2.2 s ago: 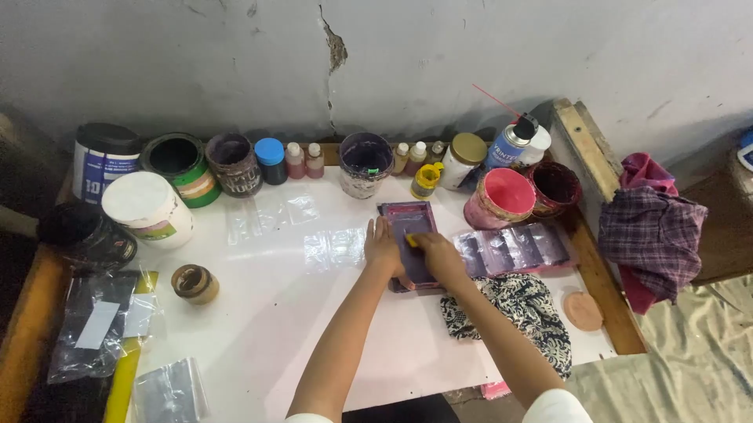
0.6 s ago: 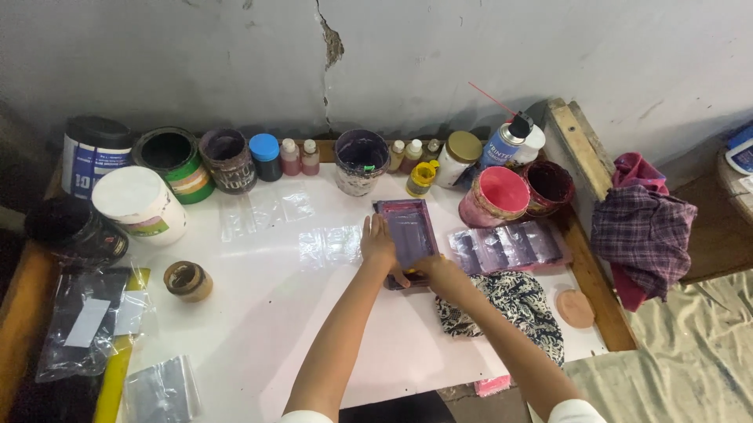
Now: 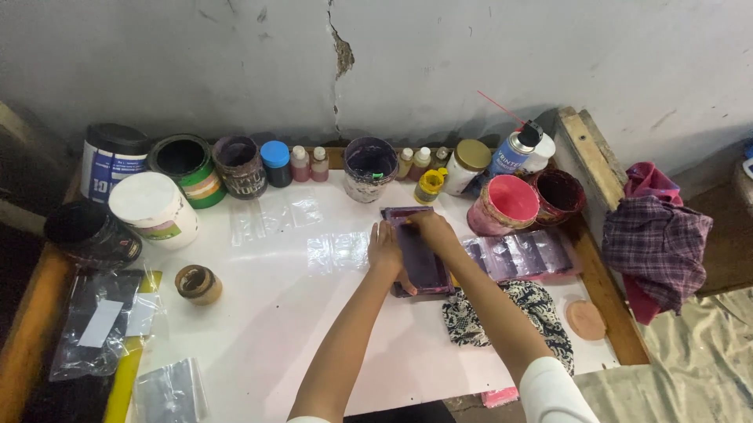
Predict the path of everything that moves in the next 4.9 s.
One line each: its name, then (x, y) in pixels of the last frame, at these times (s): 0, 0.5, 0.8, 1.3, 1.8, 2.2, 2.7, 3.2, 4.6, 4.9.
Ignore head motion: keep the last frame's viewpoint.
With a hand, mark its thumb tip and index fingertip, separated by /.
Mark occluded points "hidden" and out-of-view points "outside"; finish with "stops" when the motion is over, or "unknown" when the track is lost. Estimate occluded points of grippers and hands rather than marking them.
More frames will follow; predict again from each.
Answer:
small purple screen-printing frame: (418, 250) (415, 250) (414, 248) (415, 250) (413, 248) (413, 248) (414, 247) (415, 244) (378, 244) (379, 243)
yellow squeegee: (412, 220) (416, 256) (418, 276) (421, 281) (428, 284) (428, 284) (428, 284) (433, 282) (388, 283) (387, 283)
left hand: (396, 267)/(394, 228) (402, 277)/(394, 228) (399, 281)/(393, 230) (403, 284)/(393, 228) (387, 278)/(373, 253) (380, 280)/(375, 269) (378, 278)/(370, 267) (378, 279)/(371, 267) (357, 269)/(350, 261) (357, 270)/(351, 260)
right hand: (415, 222)/(406, 220) (425, 258)/(415, 260) (428, 276)/(420, 277) (430, 286)/(421, 285) (445, 257)/(444, 250) (430, 265)/(441, 260) (436, 262)/(442, 263) (436, 263)/(440, 263) (416, 276)/(418, 260) (415, 277)/(419, 261)

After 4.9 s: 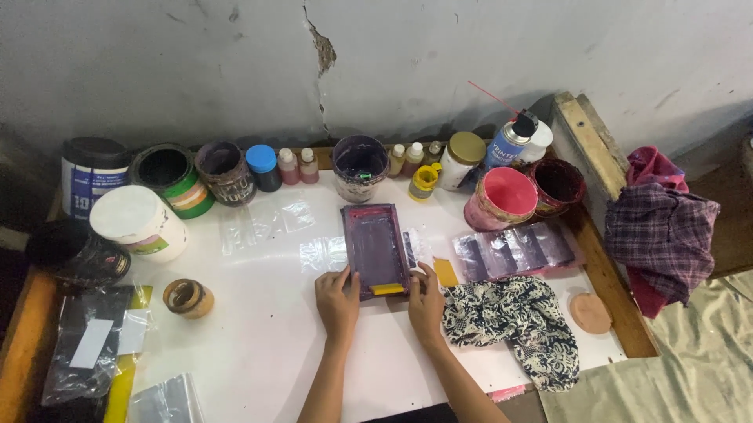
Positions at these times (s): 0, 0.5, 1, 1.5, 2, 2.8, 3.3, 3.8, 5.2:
yellow squeegee: (387, 288) (388, 288) (391, 290) (391, 290) (388, 291) (385, 266) (375, 239) (380, 271) (383, 277)
left hand: (355, 276)/(348, 267) (358, 275)/(350, 268) (359, 277)/(352, 272) (353, 280)/(347, 263) (397, 310)/(358, 257) (397, 299)/(354, 258) stops
right hand: (415, 282)/(418, 264) (417, 280)/(419, 264) (419, 281)/(420, 265) (423, 279)/(424, 266) (395, 301)/(386, 286) (386, 269)/(383, 269) (376, 242)/(373, 238) (388, 276)/(382, 273) (393, 280)/(385, 278)

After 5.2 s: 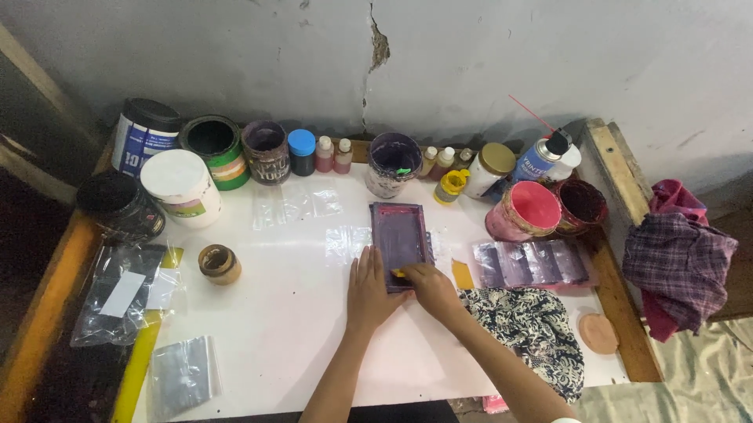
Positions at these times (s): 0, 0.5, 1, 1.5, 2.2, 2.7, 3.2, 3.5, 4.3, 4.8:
yellow squeegee: (401, 273) (400, 224) (406, 270) (408, 273) (398, 229) (397, 262) (398, 224) (398, 236) (400, 266) (400, 265)
left hand: (415, 295)/(378, 251) (416, 293)/(378, 250) (416, 294)/(378, 249) (416, 295)/(378, 249) (415, 294)/(379, 249) (414, 295)/(377, 250) (415, 293)/(378, 250) (415, 294)/(378, 249) (402, 300)/(382, 230) (374, 285)/(382, 228)
right hand: (411, 277)/(403, 274) (402, 225)/(399, 225) (414, 275)/(407, 272) (411, 278)/(407, 277) (399, 232)/(396, 230) (402, 267)/(397, 264) (404, 226)/(397, 222) (404, 239)/(399, 234) (408, 268)/(400, 265) (410, 269)/(401, 266)

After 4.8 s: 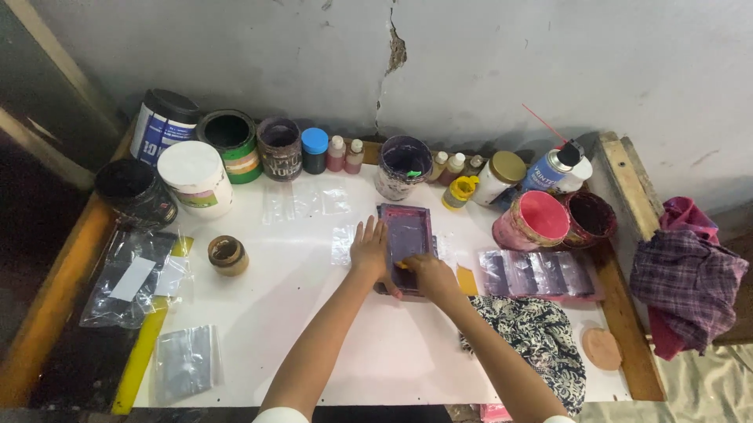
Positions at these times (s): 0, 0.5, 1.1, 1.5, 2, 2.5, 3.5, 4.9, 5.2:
yellow squeegee: (404, 264) (406, 229) (399, 245) (404, 267) (410, 221) (407, 243) (401, 223) (405, 235) (408, 268)
left hand: (377, 282)/(387, 226) (379, 272)/(387, 227) (379, 275)/(387, 226) (382, 280)/(385, 226) (380, 269)/(387, 227) (383, 261)/(388, 229) (383, 253)/(386, 227) (386, 258)/(388, 227) (382, 271)/(385, 230)
right hand: (413, 269)/(404, 265) (408, 232)/(404, 232) (405, 245)/(393, 241) (412, 269)/(400, 267) (414, 224)/(408, 224) (415, 244)/(406, 241) (408, 227)/(400, 226) (414, 238)/(405, 235) (419, 271)/(407, 268)

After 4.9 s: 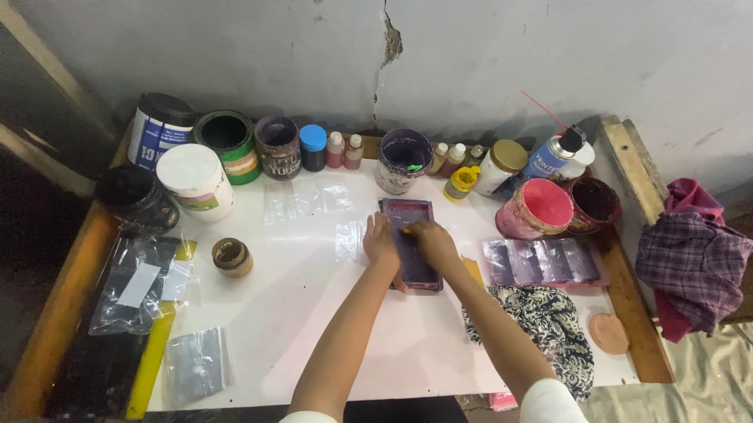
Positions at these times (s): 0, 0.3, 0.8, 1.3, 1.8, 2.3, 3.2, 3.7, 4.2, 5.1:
yellow squeegee: (407, 229) (411, 261) (415, 270) (417, 254) (405, 233) (409, 269) (398, 236) (408, 263) (402, 211) (406, 259)
left hand: (389, 253)/(390, 222) (386, 266)/(388, 224) (385, 257)/(390, 224) (391, 253)/(393, 227) (392, 247)/(392, 224) (386, 251)/(389, 221) (388, 264)/(385, 219) (382, 261)/(385, 219) (380, 262)/(383, 220) (421, 300)/(386, 236)
right hand: (416, 231)/(407, 229) (423, 265)/(411, 262) (419, 276)/(413, 271) (419, 261)/(417, 259) (414, 237)/(403, 233) (417, 272)/(408, 271) (409, 238)/(396, 234) (417, 266)/(406, 263) (411, 215)/(400, 211) (416, 264)/(407, 257)

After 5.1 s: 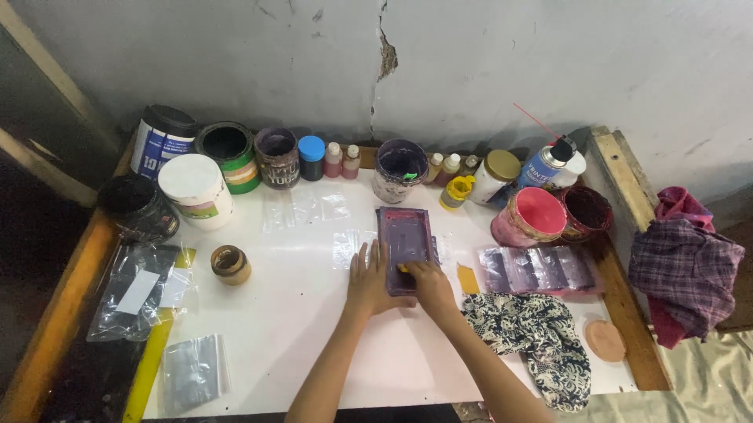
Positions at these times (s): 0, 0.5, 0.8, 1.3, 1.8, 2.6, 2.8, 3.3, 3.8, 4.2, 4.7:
yellow squeegee: (405, 268) (408, 236) (399, 224) (405, 271) (399, 222) (408, 276) (410, 230) (406, 245) (412, 268) (407, 226) (412, 271)
right hand: (415, 272)/(405, 266) (415, 239)/(406, 239) (408, 228)/(399, 226) (414, 301)/(408, 270) (401, 225)/(395, 222) (409, 279)/(401, 275) (417, 234)/(406, 232) (416, 248)/(403, 242) (420, 272)/(409, 270) (412, 228)/(403, 225) (423, 275)/(411, 269)

